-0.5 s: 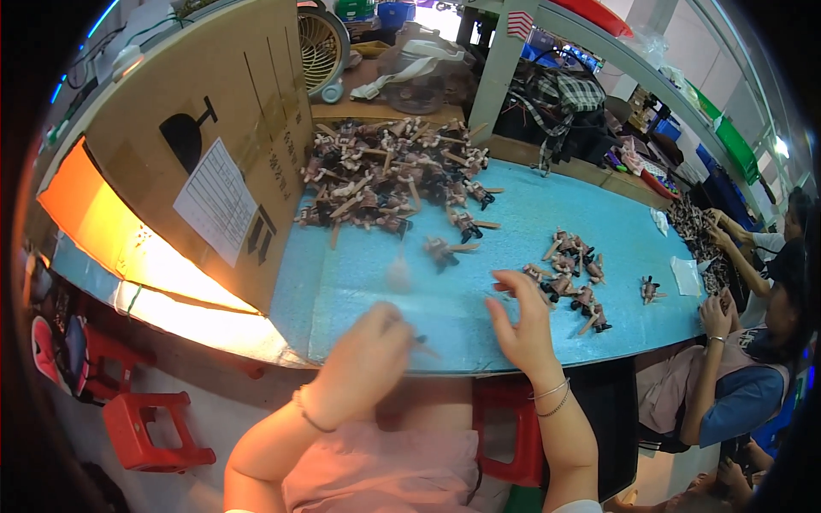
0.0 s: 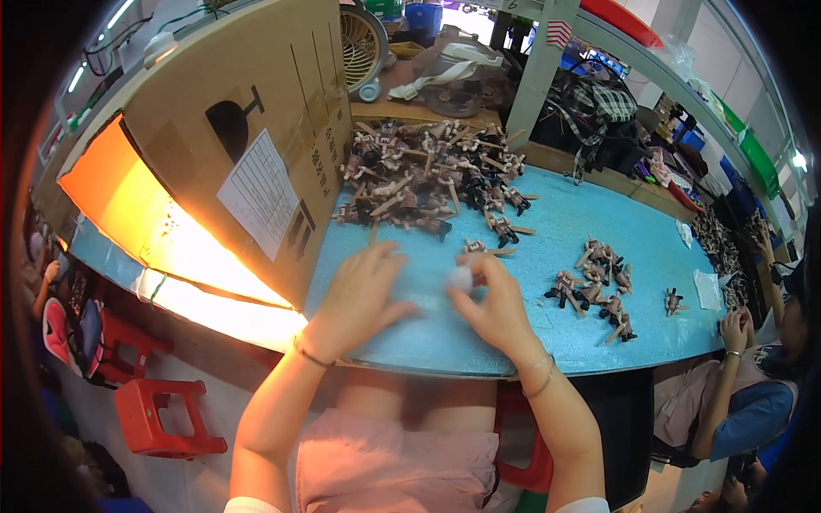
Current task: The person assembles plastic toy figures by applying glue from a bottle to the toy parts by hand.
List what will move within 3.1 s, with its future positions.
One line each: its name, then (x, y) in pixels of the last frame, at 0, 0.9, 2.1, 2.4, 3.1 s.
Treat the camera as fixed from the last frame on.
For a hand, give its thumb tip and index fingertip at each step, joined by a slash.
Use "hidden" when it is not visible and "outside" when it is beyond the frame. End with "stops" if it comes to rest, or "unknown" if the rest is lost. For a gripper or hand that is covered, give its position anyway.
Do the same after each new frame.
translucent glue bottle: (460, 278) (532, 331) (574, 421) (577, 422) (581, 424)
plastic toy figure: (439, 339) (404, 330) (432, 366) stops
left hand: (407, 305)/(405, 267) (398, 335)/(399, 323) (420, 368)/(408, 369) (420, 369)/(407, 368) (417, 372)/(407, 362)
right hand: (452, 290)/(465, 270) (525, 336)/(527, 325) (546, 470)/(569, 408) (545, 463)/(559, 407) (555, 467)/(567, 413)

